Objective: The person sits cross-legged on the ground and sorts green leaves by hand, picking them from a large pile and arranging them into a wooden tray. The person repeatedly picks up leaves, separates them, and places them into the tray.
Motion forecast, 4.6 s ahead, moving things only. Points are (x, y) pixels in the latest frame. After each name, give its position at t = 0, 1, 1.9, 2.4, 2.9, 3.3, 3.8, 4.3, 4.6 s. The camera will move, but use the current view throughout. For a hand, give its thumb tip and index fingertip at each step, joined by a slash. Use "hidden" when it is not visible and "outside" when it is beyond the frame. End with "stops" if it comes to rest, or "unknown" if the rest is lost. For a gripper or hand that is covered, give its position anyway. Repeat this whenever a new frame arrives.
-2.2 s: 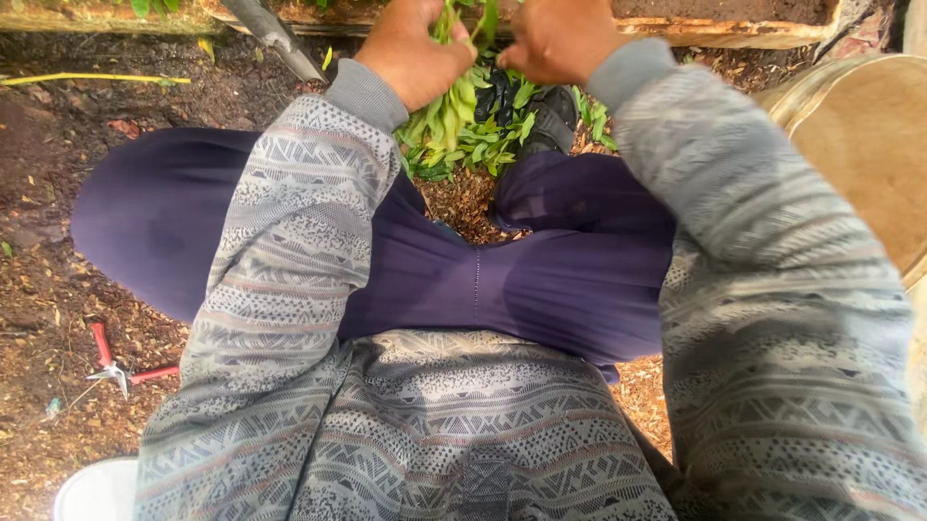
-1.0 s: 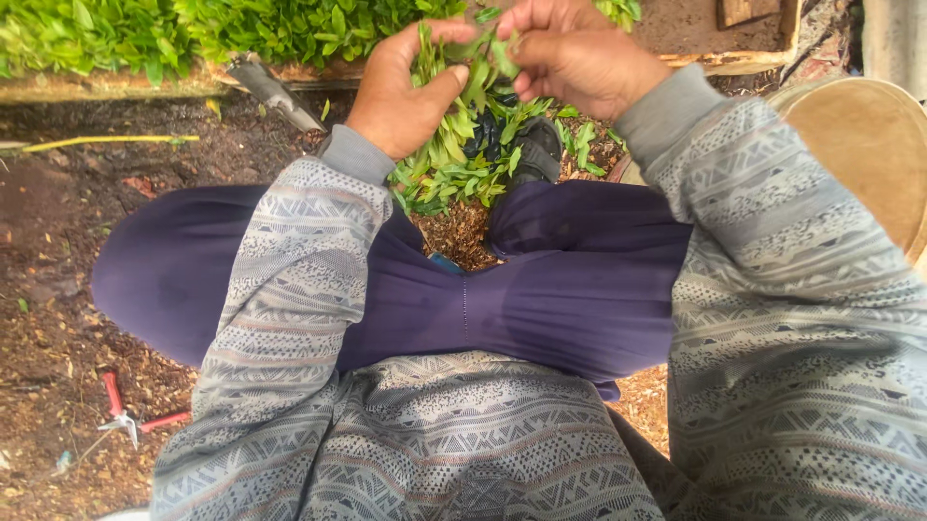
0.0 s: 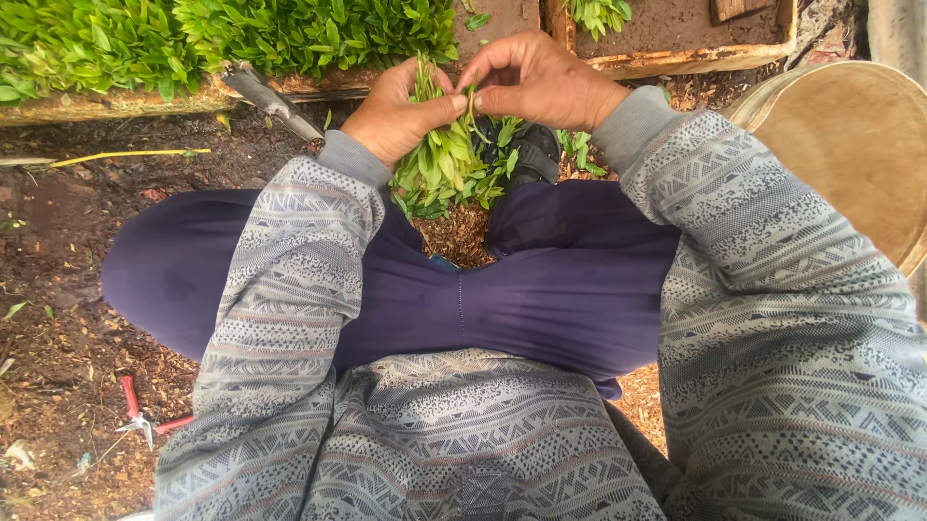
bunch of green leafy cuttings: (437, 127) (445, 147) (432, 117) (442, 123) (451, 140) (449, 119) (440, 119) (442, 94) (448, 109)
left hand: (461, 104)/(451, 93) (463, 123)/(460, 114) (444, 108)/(440, 115) (462, 93)/(452, 88) (475, 118)/(464, 110) (477, 123)/(464, 98) (468, 111)/(435, 75) (439, 112)/(435, 100) (449, 121)/(453, 86)
right hand: (474, 106)/(466, 95) (493, 83)/(477, 64) (527, 106)/(524, 108) (496, 78)/(477, 67) (491, 96)/(491, 89) (482, 99)/(486, 105) (518, 128)/(502, 110) (472, 142)/(472, 134) (483, 103)/(482, 96)

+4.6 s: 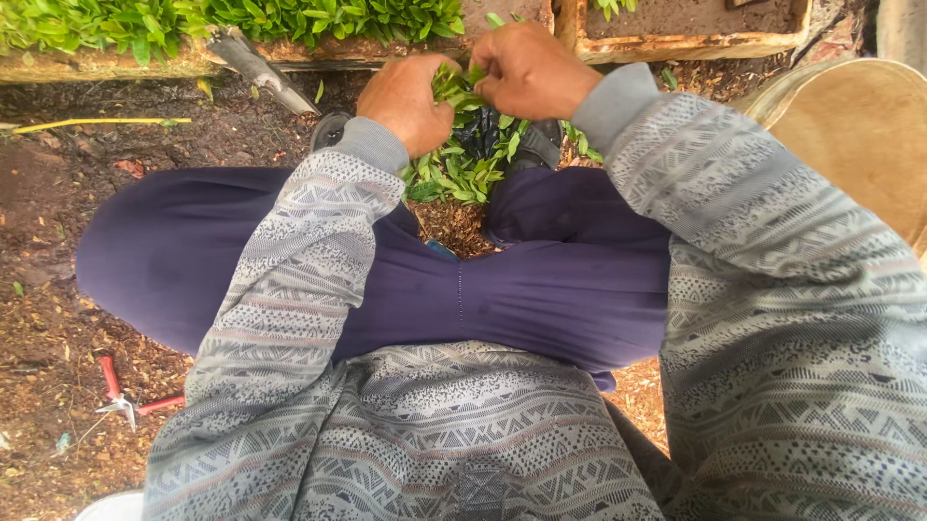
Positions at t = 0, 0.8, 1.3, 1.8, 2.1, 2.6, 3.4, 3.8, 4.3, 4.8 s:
bunch of green leafy cuttings: (449, 93) (437, 106) (426, 78) (448, 76) (485, 98) (454, 109) (448, 111) (433, 97) (432, 98) (451, 109)
left hand: (450, 105)/(455, 68) (455, 98)/(440, 88) (441, 62)/(420, 45) (454, 82)/(449, 65) (485, 114)/(500, 83) (480, 85)/(465, 77) (475, 105)/(468, 82) (466, 91)/(438, 88) (456, 82)/(436, 85) (470, 66)/(466, 60)
right hand: (485, 87)/(484, 79) (468, 88)/(470, 81) (518, 145)/(511, 132) (487, 99)/(490, 95) (496, 62)/(494, 57) (497, 68)/(480, 52) (486, 68)/(482, 65) (527, 104)/(527, 97) (513, 107)/(515, 104) (498, 58)/(486, 71)

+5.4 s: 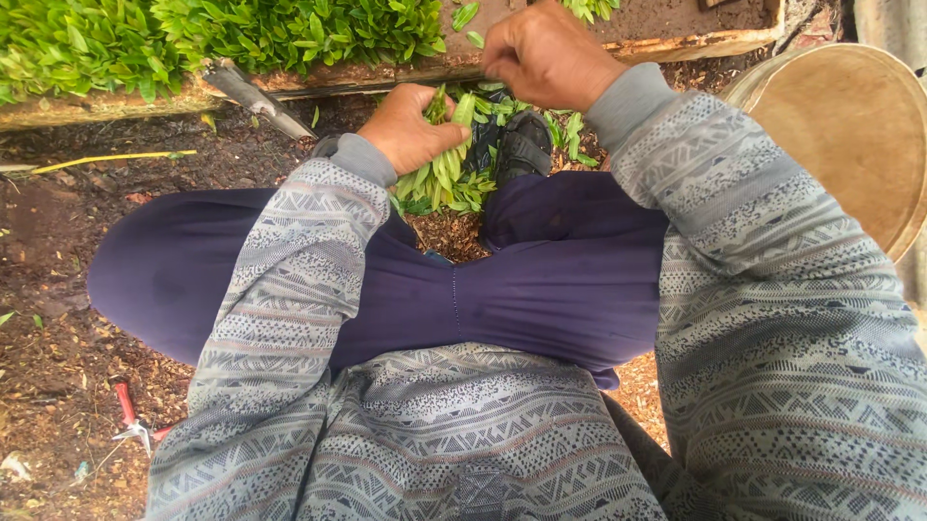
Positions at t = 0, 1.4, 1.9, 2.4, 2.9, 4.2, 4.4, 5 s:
bunch of green leafy cuttings: (440, 145) (415, 106) (394, 67) (433, 119) (453, 107) (438, 106) (435, 118) (421, 84)
left hand: (465, 130)/(453, 123) (425, 98)/(399, 76) (408, 69)/(379, 56) (446, 89)/(445, 86) (472, 99)/(456, 82) (462, 84)/(447, 76) (459, 83)/(442, 76) (445, 60)/(422, 45)

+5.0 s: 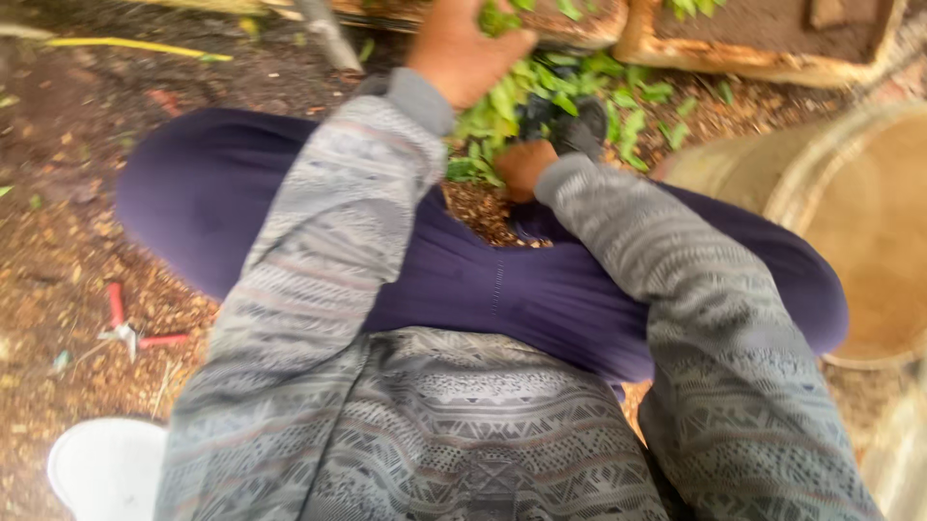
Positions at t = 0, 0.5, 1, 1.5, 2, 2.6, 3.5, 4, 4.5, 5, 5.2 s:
bunch of green leafy cuttings: (495, 58) (514, 99) (489, 46) (509, 108) (508, 112) (504, 128) (485, 76) (491, 93) (490, 111) (471, 100) (477, 93)
left hand: (529, 38)/(507, 14) (519, 58)/(510, 41) outside (538, 85)/(532, 56) (529, 88)/(527, 80) (530, 106)/(514, 89) (483, 63)/(469, 33) (522, 72)/(520, 52) (521, 100)/(518, 79) (500, 86)/(492, 68) (500, 81)/(491, 62)
right hand: (510, 186)/(516, 174) (553, 92)/(549, 81) (595, 61)/(601, 52) (569, 60)/(576, 48) (613, 11)/(612, 9) (570, 80)/(563, 70) (551, 131)/(542, 108) (546, 110)/(545, 103) (562, 68)/(563, 67) (631, 67)/(614, 49) (600, 63)/(567, 13)

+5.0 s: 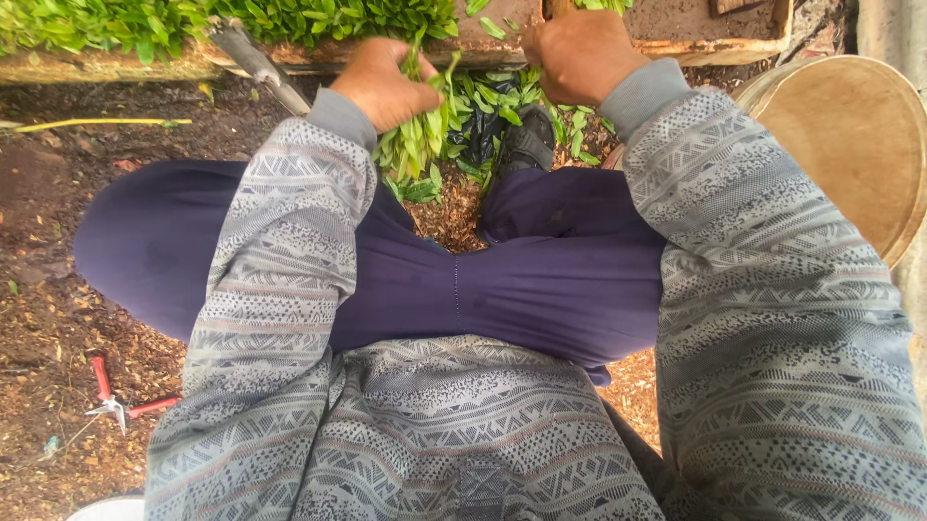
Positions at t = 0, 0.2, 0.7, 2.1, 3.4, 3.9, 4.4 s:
bunch of green leafy cuttings: (414, 119) (419, 111) (397, 84) outside outside outside (307, 6)
left hand: (438, 101)/(429, 86) (438, 97)/(426, 81) (414, 44)/(409, 33) outside outside outside outside
right hand: (555, 67)/(537, 53) (523, 66)/(483, 26) (502, 36)/(499, 21) outside outside unknown

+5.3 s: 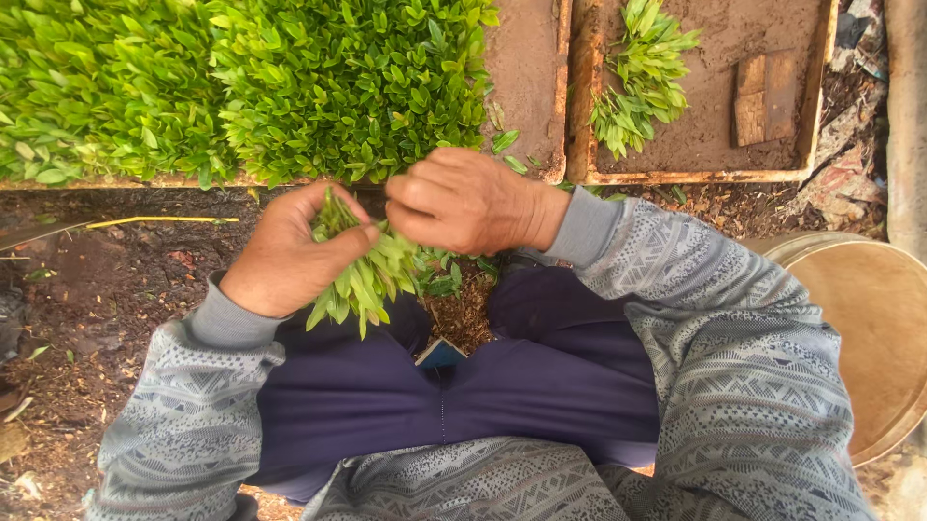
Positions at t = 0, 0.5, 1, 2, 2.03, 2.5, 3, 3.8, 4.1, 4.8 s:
bunch of green leafy cuttings: (359, 260) (335, 240) (332, 235) (333, 237) (332, 238) (334, 240) (355, 236) (343, 256) (340, 250) (345, 244)
small green leafy sprig: hidden hidden hidden hidden hidden hidden hidden (413, 200) (499, 32) (475, 36)
left hand: (373, 229)/(364, 224) (345, 206)/(339, 196) (345, 207)/(338, 195) (347, 210)/(338, 195) (346, 210)/(336, 195) (349, 212)/(337, 198) (370, 208)/(363, 198) (352, 216)/(353, 213) (345, 214)/(348, 212) (353, 213)/(353, 208)
right hand: (417, 224)/(404, 207) (495, 41)/(493, 26) (481, 38)/outside (476, 45)/(472, 28) (475, 43)/(472, 25) (478, 40)/(473, 28) (477, 44)/(472, 6) (433, 181)/(425, 175) (499, 56)/(498, 47) (481, 56)/(472, 44)

